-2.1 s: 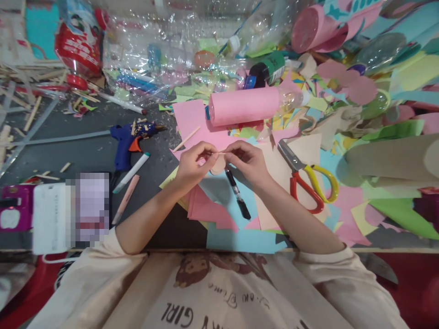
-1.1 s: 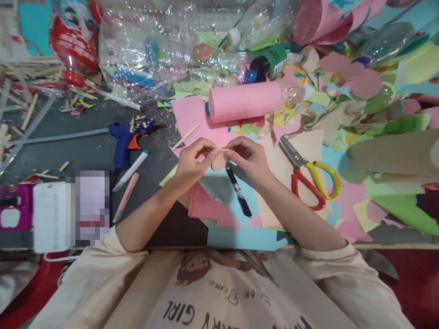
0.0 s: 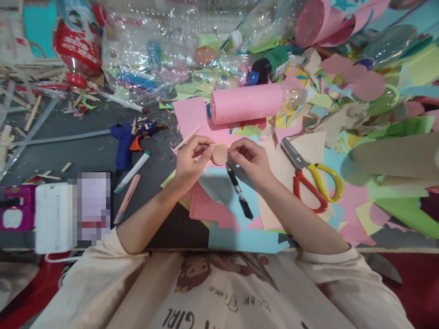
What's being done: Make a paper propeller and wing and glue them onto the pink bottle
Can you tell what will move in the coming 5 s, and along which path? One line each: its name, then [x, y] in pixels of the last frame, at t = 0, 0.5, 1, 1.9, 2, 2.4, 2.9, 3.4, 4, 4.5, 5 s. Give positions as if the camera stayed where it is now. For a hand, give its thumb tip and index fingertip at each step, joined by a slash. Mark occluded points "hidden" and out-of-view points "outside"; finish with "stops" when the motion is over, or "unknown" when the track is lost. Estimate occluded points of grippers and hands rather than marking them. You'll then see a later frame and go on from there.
beige paper propeller: [219, 154] [221, 154] [222, 157] [219, 148] [221, 144] [227, 144] [229, 150] [227, 155] [226, 155] [222, 156] [224, 151]
left hand: [217, 146]/[212, 149] [219, 148]/[213, 150] [219, 149]/[215, 152] [210, 142]/[206, 141] [210, 142]/[206, 141] [215, 148]/[212, 147] [218, 149]/[214, 149] [223, 158]/[224, 158] [222, 160]/[219, 147] [222, 157]/[224, 158] [218, 156]/[221, 156]
right hand: [226, 151]/[230, 155] [230, 151]/[231, 153] [226, 151]/[231, 152] [222, 160]/[223, 147] [230, 151]/[233, 142] [239, 142]/[243, 144] [235, 150]/[232, 148] [227, 158]/[225, 158] [227, 159]/[228, 154] [229, 153]/[227, 158] [225, 156]/[226, 156]

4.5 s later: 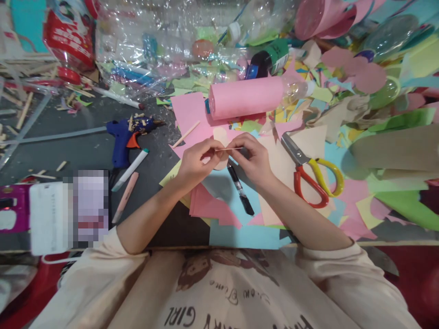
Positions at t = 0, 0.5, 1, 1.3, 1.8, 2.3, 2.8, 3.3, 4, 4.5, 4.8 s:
beige paper propeller: [222, 153] [224, 147] [223, 147] [224, 148] [224, 149] [224, 150] [226, 148] [181, 160] [178, 171] [172, 166] [168, 162]
left hand: [222, 153]/[223, 154] [218, 153]/[221, 152] [218, 155]/[221, 154] [216, 156]/[221, 156] [217, 155]/[221, 157] [219, 154]/[221, 156] [215, 153]/[221, 154] [175, 164]/[179, 163] [172, 148]/[179, 142] [192, 139]/[197, 127] [187, 128]/[188, 117]
right hand: [229, 149]/[227, 154] [225, 152]/[226, 152] [225, 153]/[225, 153] [225, 152]/[226, 154] [226, 152]/[227, 155] [227, 153]/[228, 156] [224, 151]/[230, 151] [242, 137]/[240, 145] [242, 140]/[238, 148] [242, 137]/[237, 144] [236, 144]/[229, 148]

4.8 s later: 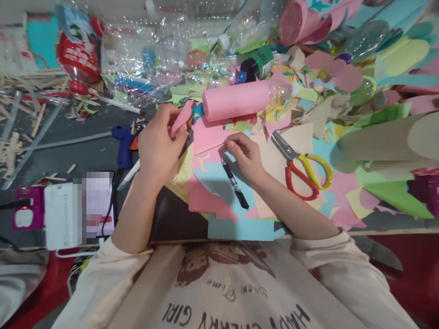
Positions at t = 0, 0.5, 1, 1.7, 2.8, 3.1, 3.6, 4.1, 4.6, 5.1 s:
pink rounded paper wing: [182, 118] [219, 132] [220, 150] [244, 135] [256, 125] [257, 124] [255, 125] [255, 125] stops
blue hot glue gun: [126, 140] [126, 140] [126, 140] [126, 140] [109, 108] [160, 119] [172, 133] [176, 134] [176, 133] [171, 127]
left hand: [184, 130]/[184, 120] [222, 157]/[223, 140] [206, 141]/[204, 137] [217, 150]/[215, 146] [130, 132]/[107, 118] [177, 146]/[149, 117] [174, 150]/[161, 133] [175, 152]/[165, 137] [173, 150]/[166, 137] [171, 144]/[166, 132]
right hand: [227, 142]/[223, 147] [224, 146]/[226, 127] [227, 144]/[226, 142] [234, 138]/[230, 133] [233, 133]/[233, 149] [232, 134]/[236, 150] [232, 135]/[237, 150] [232, 138]/[236, 151] [232, 139]/[236, 153] [231, 142]/[236, 156]

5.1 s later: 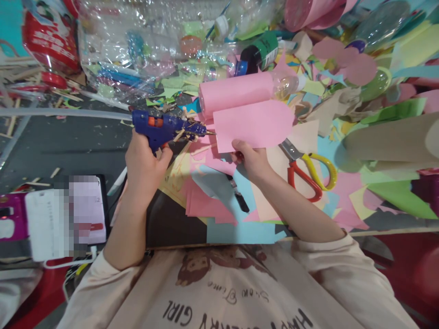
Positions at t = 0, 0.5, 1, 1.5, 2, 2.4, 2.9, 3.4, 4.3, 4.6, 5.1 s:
pink rounded paper wing: [253, 126] [251, 128] [250, 130] [250, 131] [257, 126] [256, 126] [256, 126] [250, 132] stops
thin wooden stick: hidden hidden hidden hidden [177, 162] [177, 162] [195, 120] [205, 134] [207, 135] stops
blue hot glue gun: [163, 127] [158, 125] [156, 123] [138, 120] [105, 127] [103, 134] stops
left hand: [164, 145]/[158, 131] [161, 145]/[151, 126] [158, 141]/[154, 121] [158, 135]/[135, 118] [130, 135]/[107, 134] [153, 131]/[151, 129] [195, 134]/[192, 137] [209, 134]/[207, 135] [213, 138]/[208, 141] stops
right hand: [230, 142]/[236, 157] [229, 145]/[236, 158] [228, 149]/[237, 158] [229, 150]/[236, 159] [236, 142]/[240, 151] [234, 141]/[240, 149] [233, 141]/[237, 151] [225, 144]/[227, 156] [223, 147]/[225, 159] stops

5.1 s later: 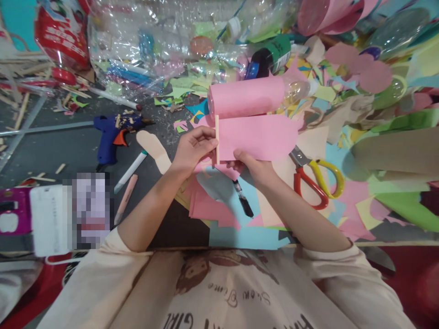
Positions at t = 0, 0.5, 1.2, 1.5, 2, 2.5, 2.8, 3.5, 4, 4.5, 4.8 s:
pink rounded paper wing: [257, 138] [248, 138] [226, 168] [225, 164] [224, 169] [223, 170] [223, 169] [223, 166] [222, 170] [225, 170] [230, 169]
thin wooden stick: [217, 140] [209, 139] [220, 143] [226, 138] [225, 145] [224, 146] [226, 143] [228, 141] [225, 145] [227, 144] [232, 141]
left hand: [224, 143]/[214, 141] [217, 138]/[205, 140] [227, 152]/[218, 141] [224, 148]/[213, 130] [226, 148]/[221, 145] [224, 147]/[221, 146] [224, 145]/[217, 144] [222, 143]/[203, 135] [224, 148]/[213, 121] [223, 147]/[208, 117] [205, 135]/[198, 117]

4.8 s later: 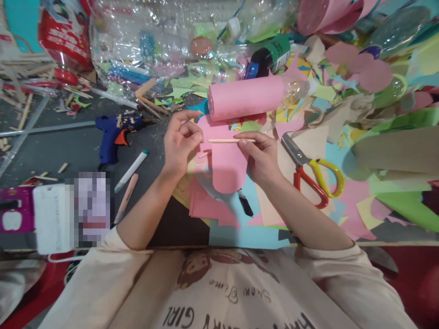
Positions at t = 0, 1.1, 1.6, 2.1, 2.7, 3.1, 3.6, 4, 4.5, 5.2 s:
pink rounded paper wing: [229, 168] [224, 168] [222, 165] [211, 195] [210, 200] stops
thin wooden stick: [231, 141] [227, 143] [227, 140] [205, 170] [206, 173] stops
thin wooden stick: hidden hidden hidden [215, 150] [215, 150] [215, 150] [215, 151] [219, 139] [226, 137] [237, 123]
pink rounded paper wing: [218, 131] [218, 131] [218, 131] [218, 131] [218, 131] [218, 131] [218, 131] [218, 131] [214, 144] [197, 124]
left hand: [204, 135]/[198, 117] [188, 119]/[187, 145] [195, 122]/[196, 130] [197, 120]/[191, 124] [191, 116]/[188, 118] [186, 114]/[187, 117] [194, 120]/[190, 113] [196, 122]/[194, 122] [207, 145]/[198, 137] [180, 115]/[171, 122]
right hand: [236, 141]/[235, 139] [233, 145]/[231, 141] [232, 143]/[231, 141] [213, 174]/[203, 170] [213, 172]/[212, 175] [238, 142]/[235, 163] [226, 148]/[218, 146] [227, 148]/[222, 143] [234, 140]/[232, 145] [247, 140]/[235, 149]

